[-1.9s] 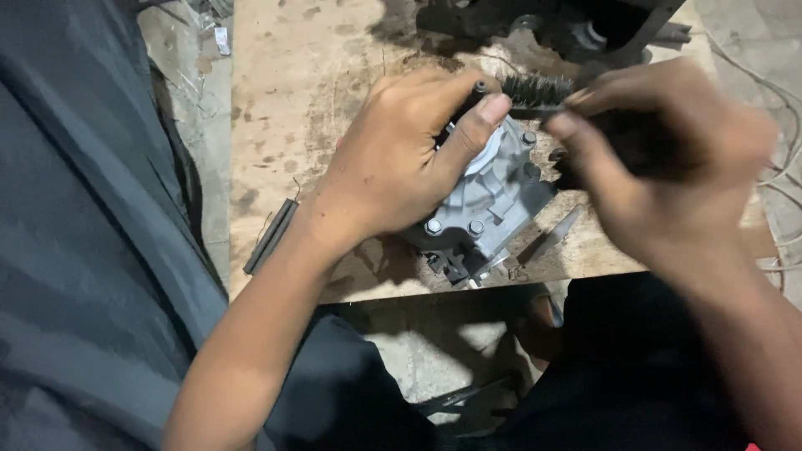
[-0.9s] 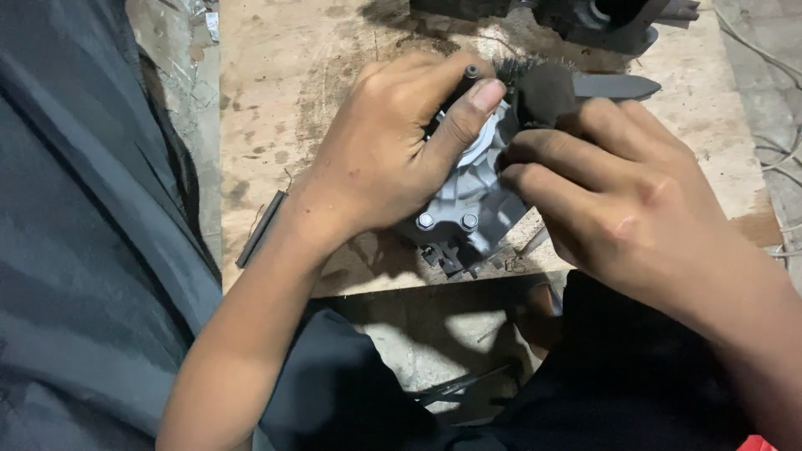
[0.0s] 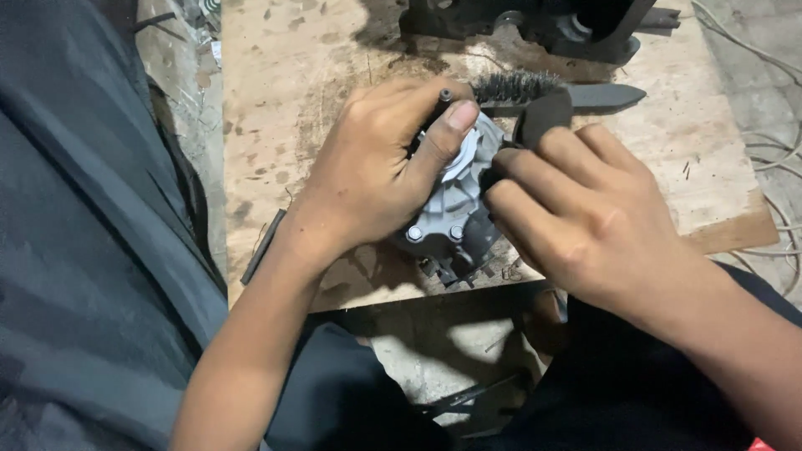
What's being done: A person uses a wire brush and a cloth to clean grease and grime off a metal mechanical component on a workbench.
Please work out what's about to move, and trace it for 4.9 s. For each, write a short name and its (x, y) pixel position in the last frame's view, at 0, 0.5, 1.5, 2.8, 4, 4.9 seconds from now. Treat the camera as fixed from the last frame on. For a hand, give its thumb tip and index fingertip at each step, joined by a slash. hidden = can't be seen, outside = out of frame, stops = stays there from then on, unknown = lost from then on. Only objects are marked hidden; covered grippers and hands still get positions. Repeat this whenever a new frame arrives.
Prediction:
silver metal gearbox housing: (457, 200) (463, 193) (445, 183) (445, 183) (459, 182) (441, 184)
dark cloth rag: (541, 128) (605, 139) (580, 160) (244, 91) (414, 159) (321, 100)
small dark scrap: hidden (527, 148) (527, 151) (502, 179) (549, 152) (549, 152)
left hand: (469, 109)/(452, 134) (465, 109)/(426, 142) (404, 105)/(430, 64) (192, 95)/(180, 83) (483, 188)/(404, 107) (263, 77)/(260, 140)
right hand: (490, 177)/(517, 195) (549, 146)/(610, 163) (553, 144)/(589, 119) (527, 203)/(517, 165) (566, 170)/(558, 143) (549, 256)/(526, 252)

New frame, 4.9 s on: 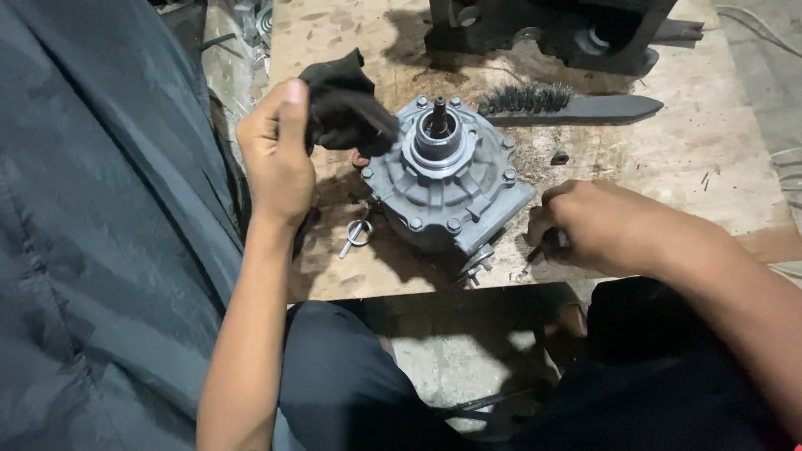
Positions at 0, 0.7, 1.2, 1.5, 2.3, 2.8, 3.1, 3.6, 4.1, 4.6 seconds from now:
silver metal gearbox housing: (444, 183) (450, 189) (446, 194) (448, 197) (452, 199) (448, 195) (448, 195) (446, 194) (444, 199) (451, 192)
dark cloth rag: (341, 108) (392, 158) (400, 158) (399, 147) (406, 149) (402, 144) (401, 142) (399, 141) (399, 149) (392, 158)
thin grey sandpaper strip: (544, 246) (513, 141) hidden hidden hidden hidden (489, 166) (486, 180) hidden hidden
left hand: (294, 89)/(290, 140) (448, 183)/(425, 104) (455, 179)/(429, 115) (453, 170)/(428, 119) (458, 170)/(427, 126) (455, 167)/(424, 125) (453, 170)/(422, 127) (451, 169)/(421, 129) (449, 169)/(420, 121) (447, 176)/(424, 121)
right hand: (554, 258)/(533, 254) (486, 146)/(483, 126) (495, 198)/(474, 126) (515, 227)/(481, 130) (533, 196)/(472, 107) (513, 200)/(472, 110) (499, 183)/(460, 113) (500, 208)/(474, 125) (477, 181)/(468, 98) (593, 128)/(538, 78)

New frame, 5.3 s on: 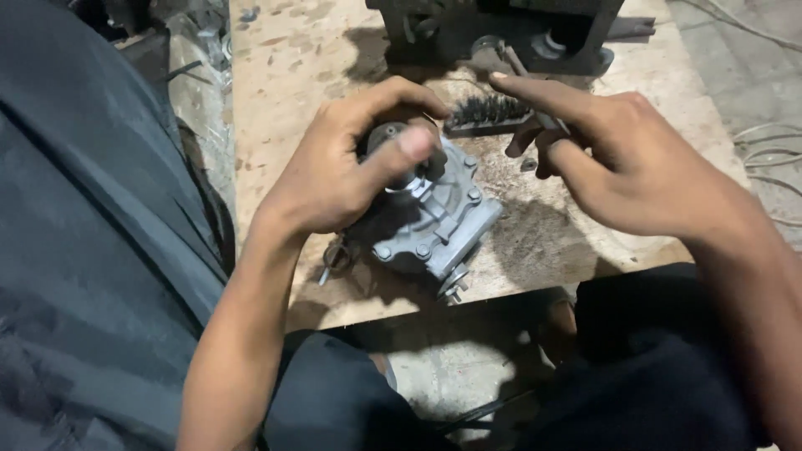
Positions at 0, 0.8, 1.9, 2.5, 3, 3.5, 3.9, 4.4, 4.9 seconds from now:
silver metal gearbox housing: (424, 210) (402, 199) (402, 199) (402, 199) (402, 199) (402, 199) (402, 199) (402, 199) (407, 221)
dark cloth rag: (395, 145) (341, 237) (391, 287) (351, 272) (358, 264) (365, 256) (383, 259) (362, 240) (344, 195)
thin grey sandpaper strip: (536, 105) (496, 138) (459, 267) (469, 268) (472, 259) (458, 226) (451, 244) (443, 210) hidden
left hand: (423, 137)/(446, 115) (360, 202)/(368, 197) (452, 282)/(440, 260) (402, 260)/(398, 240) (373, 261)/(402, 239) (403, 241)/(415, 238) (417, 248)/(425, 248) (404, 220)/(409, 209) (389, 184)/(366, 136)
right hand: (562, 144)/(493, 76) (516, 161)/(526, 144) (469, 276)/(473, 247) (456, 312)/(420, 224) (470, 271)/(424, 217) (467, 244)/(457, 202) (472, 256)/(418, 203) (479, 233)/(432, 200) (431, 195)/(415, 135)

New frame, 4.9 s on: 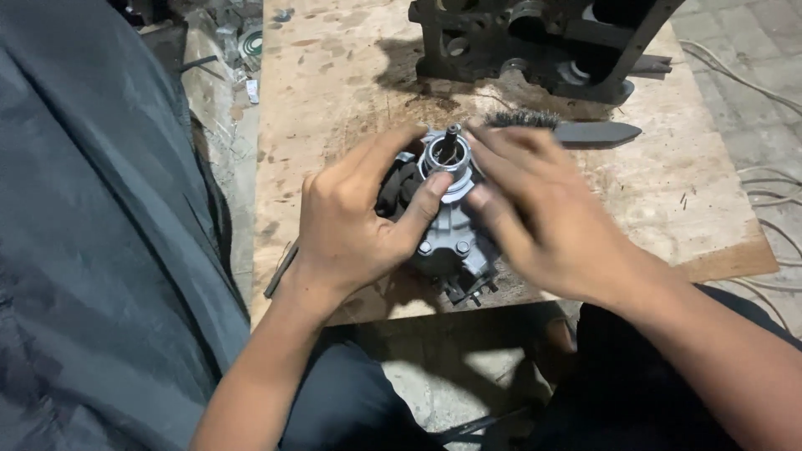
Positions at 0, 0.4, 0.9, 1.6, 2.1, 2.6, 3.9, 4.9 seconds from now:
silver metal gearbox housing: (449, 219) (449, 220) (440, 219) (443, 216) (441, 221) (438, 226) (431, 234) (430, 235)
left hand: (445, 180)/(421, 134) (457, 188)/(443, 132) (451, 181)/(440, 135) (451, 179)/(435, 137) (450, 180)/(435, 139) (453, 181)/(437, 142) (448, 185)/(431, 148) (450, 187)/(431, 147)
right hand: (475, 196)/(461, 139) (443, 233)/(457, 131) (436, 287)/(458, 139) (424, 279)/(452, 139) (433, 276)/(460, 151) (426, 261)/(462, 131) (407, 298)/(471, 168) (407, 292)/(474, 163)

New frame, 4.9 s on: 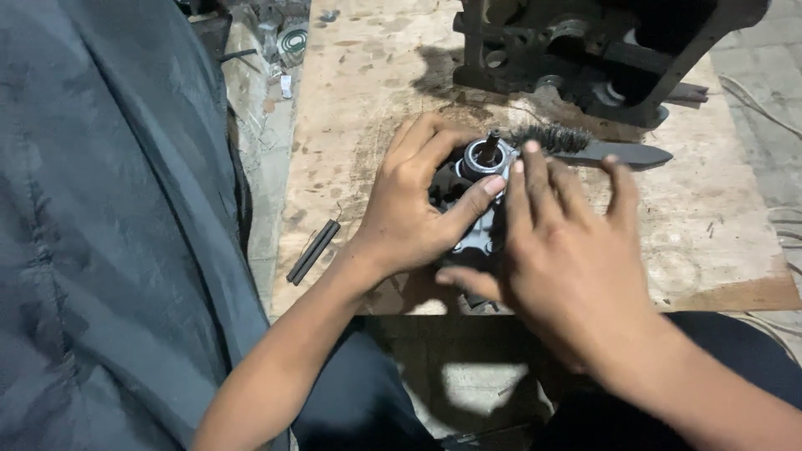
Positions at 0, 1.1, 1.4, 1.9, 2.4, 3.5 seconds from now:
left hand: (497, 181)/(481, 143) (501, 178)/(482, 144) (499, 180)/(484, 143) (495, 184)/(484, 145) (478, 186)/(481, 138) (492, 181)/(486, 141)
right hand: (439, 280)/(517, 164) (466, 249)/(517, 138) (458, 269)/(504, 157) (471, 259)/(511, 147) (464, 287)/(517, 168) (465, 253)/(512, 141)

